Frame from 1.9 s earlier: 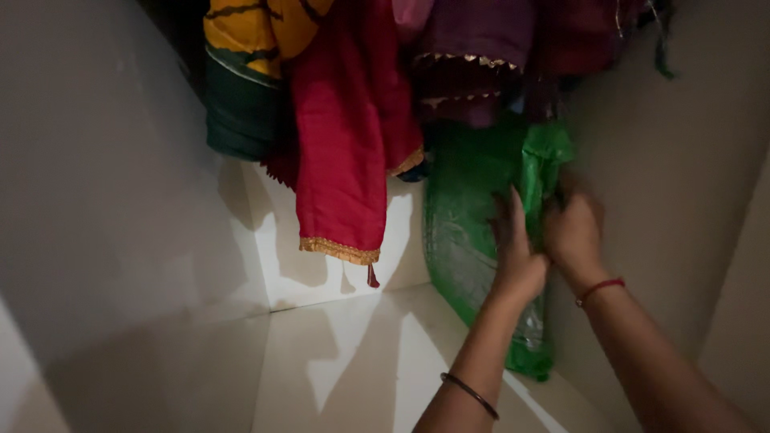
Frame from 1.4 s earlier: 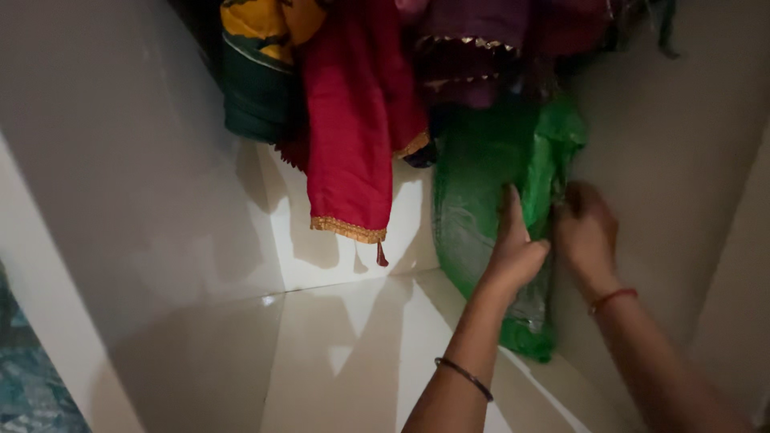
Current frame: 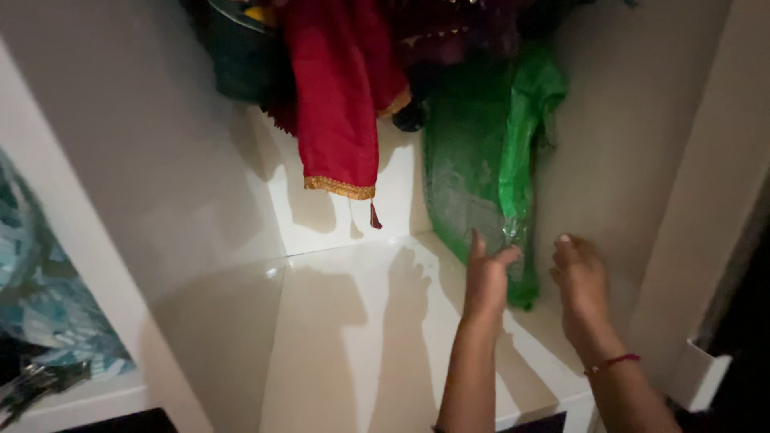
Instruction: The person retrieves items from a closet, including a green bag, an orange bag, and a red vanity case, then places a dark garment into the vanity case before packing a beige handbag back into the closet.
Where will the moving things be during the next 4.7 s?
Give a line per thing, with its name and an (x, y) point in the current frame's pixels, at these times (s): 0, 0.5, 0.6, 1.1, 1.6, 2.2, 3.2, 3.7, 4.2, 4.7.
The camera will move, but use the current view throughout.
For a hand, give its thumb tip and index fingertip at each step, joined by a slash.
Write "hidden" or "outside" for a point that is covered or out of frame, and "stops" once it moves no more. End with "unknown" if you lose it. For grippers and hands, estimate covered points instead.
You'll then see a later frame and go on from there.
left hand: (517, 249)/(475, 228) (466, 276)/(460, 258) (477, 291)/(472, 269) outside/(611, 371) unknown
right hand: (564, 238)/(558, 238) (617, 302)/(602, 287) (644, 333)/(623, 309) outside unknown

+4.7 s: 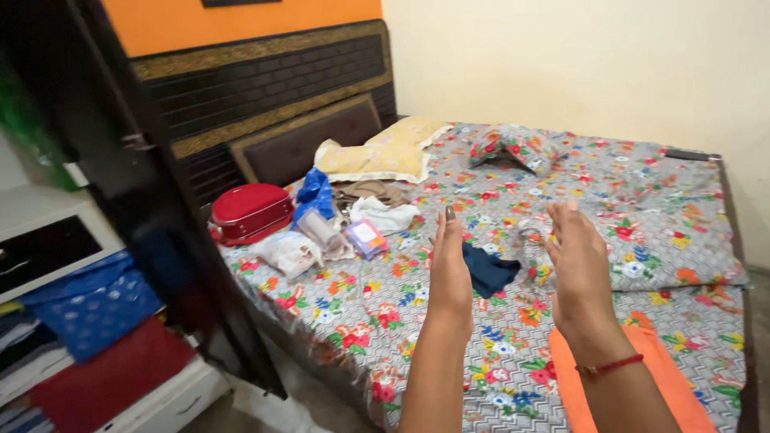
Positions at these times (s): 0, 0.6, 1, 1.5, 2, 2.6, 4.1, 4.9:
orange plastic bag: (632, 385) (632, 385) (632, 385) (632, 385) (660, 406) (661, 402) (486, 317) (221, 354)
left hand: (451, 219)/(445, 208) (588, 261)/(571, 256) (598, 320)/(597, 330) (596, 368)/(577, 375) (589, 390)/(573, 399) (593, 408)/(580, 412) (392, 336)/(395, 337) (123, 403)/(128, 401)
right hand: (574, 207)/(556, 203) (691, 247)/(682, 269) (698, 321)/(691, 337) (700, 383)/(705, 401) (704, 407)/(715, 422) (693, 407)/(689, 412) (521, 279)/(515, 276) (286, 291)/(284, 292)

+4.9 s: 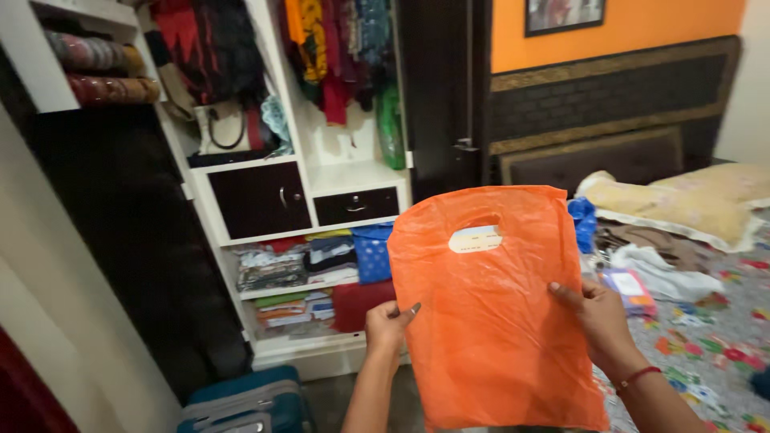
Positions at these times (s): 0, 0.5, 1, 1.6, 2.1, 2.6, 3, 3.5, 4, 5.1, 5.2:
orange plastic bag: (493, 309) (419, 252) (390, 217) (350, 180) (359, 144) (368, 128) (368, 122) (377, 125) (383, 131) (383, 141) (382, 142)
left hand: (416, 308)/(417, 309) (363, 264)/(363, 265) (347, 232)/(345, 232) (321, 186)/(318, 192) (344, 150)/(332, 146) (365, 136)/(351, 135) (372, 131)/(361, 136) (385, 131)/(380, 137) (390, 141)/(386, 148) (378, 155)/(380, 159) (378, 156)/(380, 161)
right hand: (554, 287)/(548, 287) (463, 230)/(458, 230) (427, 198)/(424, 200) (378, 168)/(381, 167) (386, 135)/(390, 134) (390, 121)/(393, 117) (389, 118)/(392, 115) (395, 126)/(395, 125) (396, 131)/(397, 132) (387, 149)/(389, 150) (387, 151)/(390, 155)

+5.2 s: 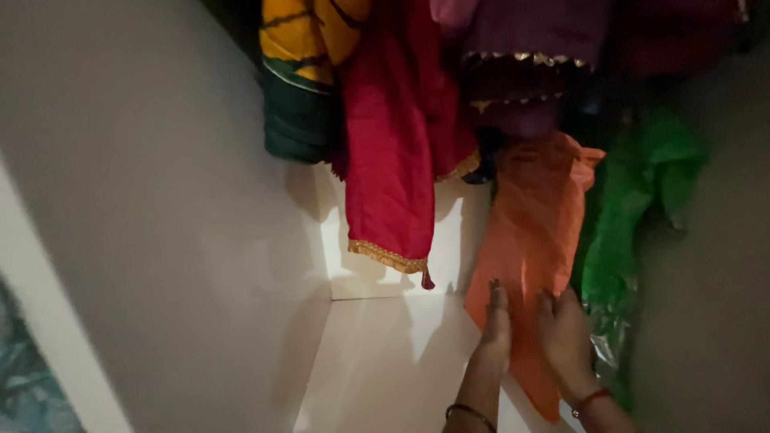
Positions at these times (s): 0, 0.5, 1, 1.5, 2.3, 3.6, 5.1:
orange plastic bag: (529, 259) (510, 255) (519, 231) (552, 229) (540, 248) (560, 214) (560, 214)
left hand: (499, 294)/(495, 290) (501, 294)/(494, 289) (512, 248)/(495, 238) (582, 232)/(553, 213) (596, 324)/(552, 274) unknown
right hand: (544, 294)/(548, 303) (514, 296)/(511, 309) (527, 297)/(540, 288) (547, 379)/(573, 319) (602, 389)/(600, 340) unknown

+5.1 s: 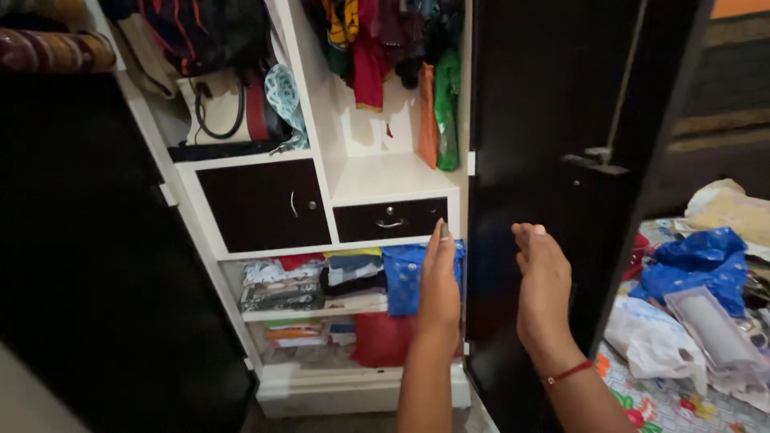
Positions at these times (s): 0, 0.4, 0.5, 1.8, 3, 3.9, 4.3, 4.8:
left hand: (444, 237)/(442, 221) (501, 292)/(492, 266) (524, 309)/(517, 278) outside outside outside outside outside
right hand: (540, 232)/(520, 225) (640, 296)/(587, 285) (692, 320)/(629, 302) outside outside outside outside outside

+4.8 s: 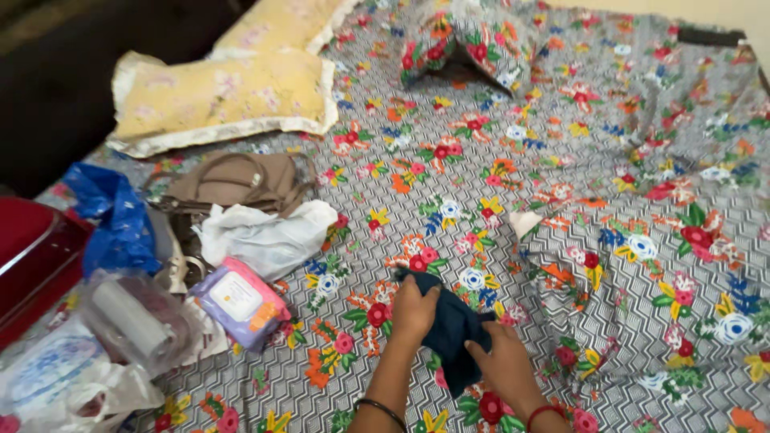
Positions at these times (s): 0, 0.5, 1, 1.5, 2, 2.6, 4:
dark navy garment: (452, 331) (421, 372) outside outside outside outside outside
left hand: (438, 285)/(415, 278) (448, 304)/(442, 287) (387, 358)/(403, 316) (267, 421)/(256, 372) (187, 428)/(155, 365) outside outside
right hand: (469, 342)/(486, 324) (481, 304)/(485, 284) (406, 353)/(393, 301) (406, 321)/(382, 284) (341, 383)/(356, 291) outside outside

